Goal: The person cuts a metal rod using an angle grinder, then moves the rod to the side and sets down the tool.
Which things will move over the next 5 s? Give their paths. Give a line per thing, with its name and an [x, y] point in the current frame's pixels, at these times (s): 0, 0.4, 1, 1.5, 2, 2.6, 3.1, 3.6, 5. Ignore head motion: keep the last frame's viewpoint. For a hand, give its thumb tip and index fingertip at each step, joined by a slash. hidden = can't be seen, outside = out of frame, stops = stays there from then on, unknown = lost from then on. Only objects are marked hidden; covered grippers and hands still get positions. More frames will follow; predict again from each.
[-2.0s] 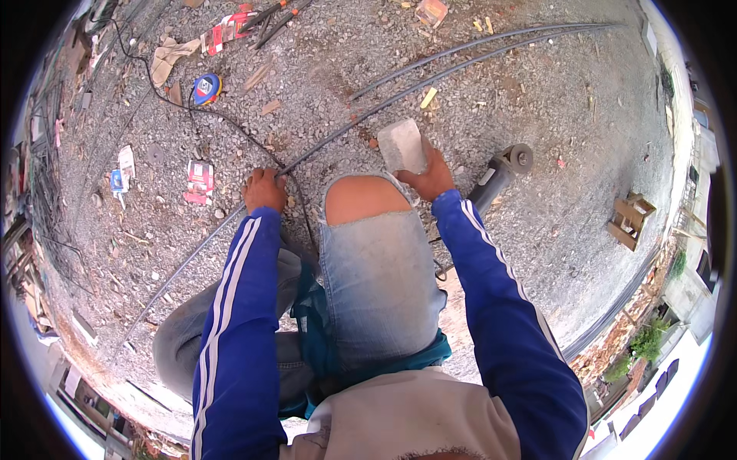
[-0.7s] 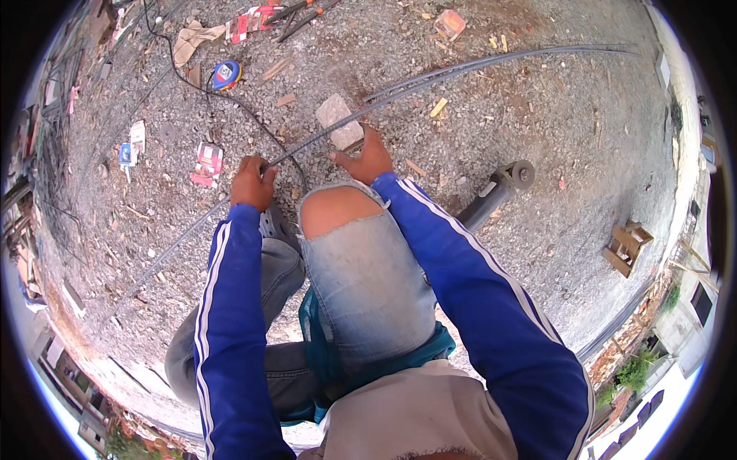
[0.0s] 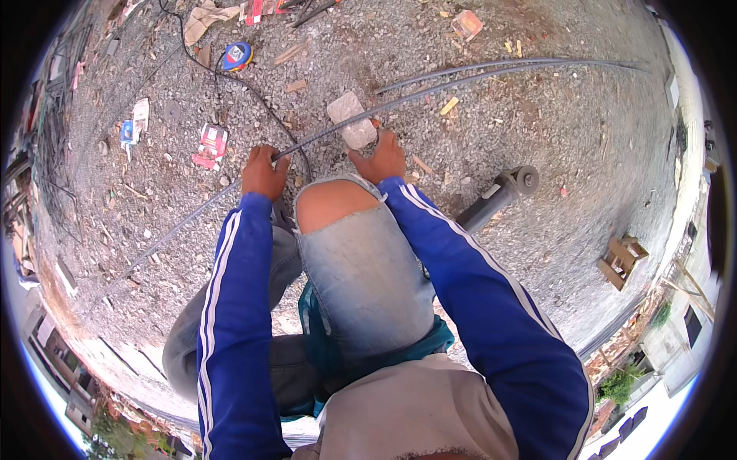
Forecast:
dark grey angle grinder: [495, 199] [498, 196] [484, 153] [366, 84] [254, 170] [432, 183] [370, 126] [419, 117] [428, 143]
long steel rebar rod: [306, 143] [305, 143] [282, 155] [282, 155] [282, 155] [282, 155] [282, 155] [282, 155] [304, 126]
left hand: [284, 159]/[274, 155] [305, 166]/[277, 140] [390, 149]/[368, 133] [352, 101]/[370, 85] [280, 167]/[306, 141] [456, 227]/[442, 175] [392, 138]/[403, 142] [431, 134]/[432, 146] [277, 151]/[268, 139]
right hand: [349, 153]/[377, 126] [474, 195]/[504, 205] [457, 166]/[463, 164] [347, 90]/[379, 91] [302, 44]/[273, 64] [490, 130]/[452, 119] [402, 83]/[385, 90] [448, 73]/[420, 86] [412, 139]/[425, 133]

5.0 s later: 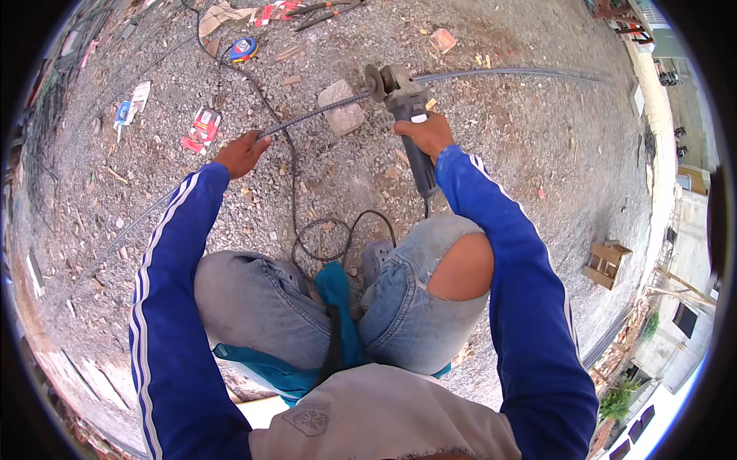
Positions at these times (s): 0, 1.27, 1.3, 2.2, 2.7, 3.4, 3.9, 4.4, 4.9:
left hand: [265, 140]/[257, 134] [265, 132]/[260, 149] stops

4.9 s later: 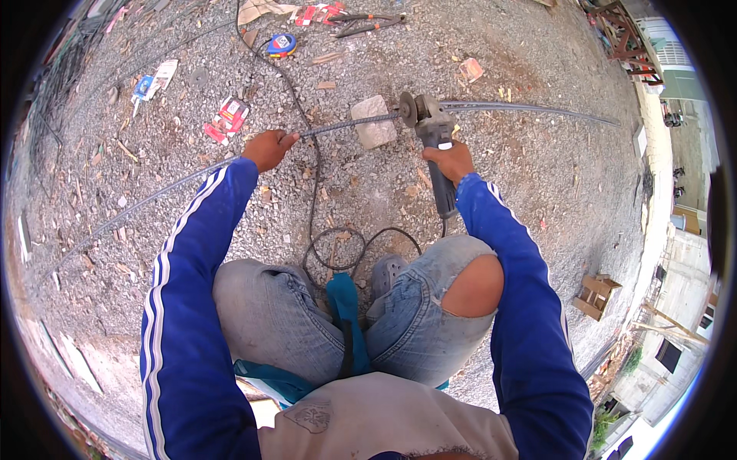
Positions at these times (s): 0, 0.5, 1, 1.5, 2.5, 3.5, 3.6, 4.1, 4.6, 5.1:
dark grey angle grinder: [436, 146] [438, 146] [436, 144] [437, 148] [436, 146] [436, 146] [435, 146] [435, 144] [437, 148] [474, 167]
right hand: [425, 155]/[433, 149] [428, 157]/[438, 153] [426, 153]/[435, 152] [428, 156]/[436, 155] [424, 153]/[433, 155] [425, 156]/[434, 154] [425, 155]/[434, 153] [424, 153]/[434, 155] [427, 157]/[436, 156] [488, 157]/[475, 152]

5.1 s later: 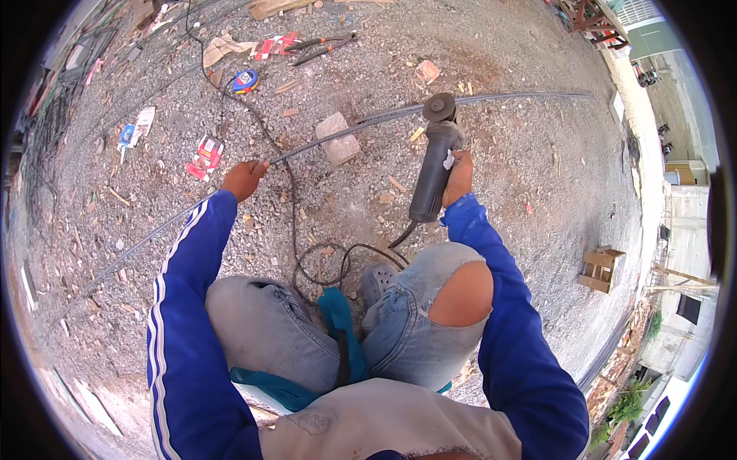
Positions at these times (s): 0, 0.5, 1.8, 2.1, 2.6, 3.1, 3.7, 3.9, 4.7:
dark grey angle grinder: [436, 162] [461, 193] [469, 238] [473, 237] [505, 228] stops
long steel rebar rod: [290, 154] [282, 156] hidden outside [260, 83] hidden hidden hidden hidden
right hand: [453, 152]/[440, 149] [466, 179]/[458, 185] [472, 234]/[463, 247] [468, 236]/[462, 249] [467, 44]/[427, 50] outside unknown

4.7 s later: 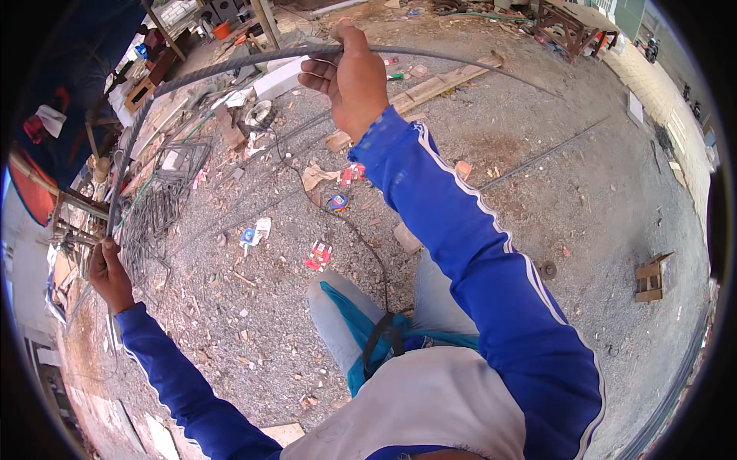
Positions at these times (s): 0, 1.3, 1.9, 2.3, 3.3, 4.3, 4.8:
long steel rebar rod: [130, 144] [343, 254] [116, 105] [35, 118] [282, 354] [303, 339] [303, 341]
shorter steel rebar piece: hidden hidden hidden hidden [445, 186] [467, 171] [475, 169]
left hand: [105, 238]/[114, 246] [291, 284]/[276, 296] [89, 200]/[101, 220] [36, 210]/[53, 228] [334, 340]/[320, 346] [331, 337]/[317, 344] [332, 343]/[318, 350]
right hand: [344, 31]/[325, 42] [462, 175]/[447, 177] [430, 21]/[412, 25] outside [457, 179]/[443, 185] [449, 180]/[445, 181] [475, 167]/[464, 171]

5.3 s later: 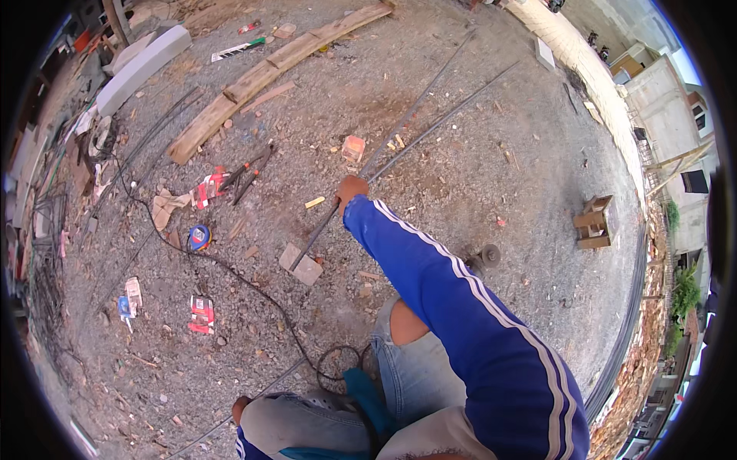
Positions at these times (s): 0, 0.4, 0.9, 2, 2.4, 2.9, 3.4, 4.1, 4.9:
long steel rebar rod: [236, 414] [217, 404] [225, 370] [255, 318] [294, 336] [323, 317] [347, 301] [327, 327] [306, 361]
shorter steel rebar piece: [364, 172] [348, 116] stops
left hand: [265, 402]/[254, 411] [240, 390]/[229, 400] [265, 335]/[258, 325] [248, 335]/[235, 348] [229, 373]/[224, 368] [296, 352]/[281, 362] [244, 395]/[244, 395] [303, 350]/[292, 341] [285, 388]/[282, 389]
right hand: [340, 197]/[340, 201] [356, 124]/[353, 127] [259, 347]/[243, 312] [312, 294]/[307, 270] [354, 272]/[377, 261] [374, 265]/[370, 244] [393, 250]/[404, 244] [347, 286]/[363, 284] [307, 269]/[309, 233]

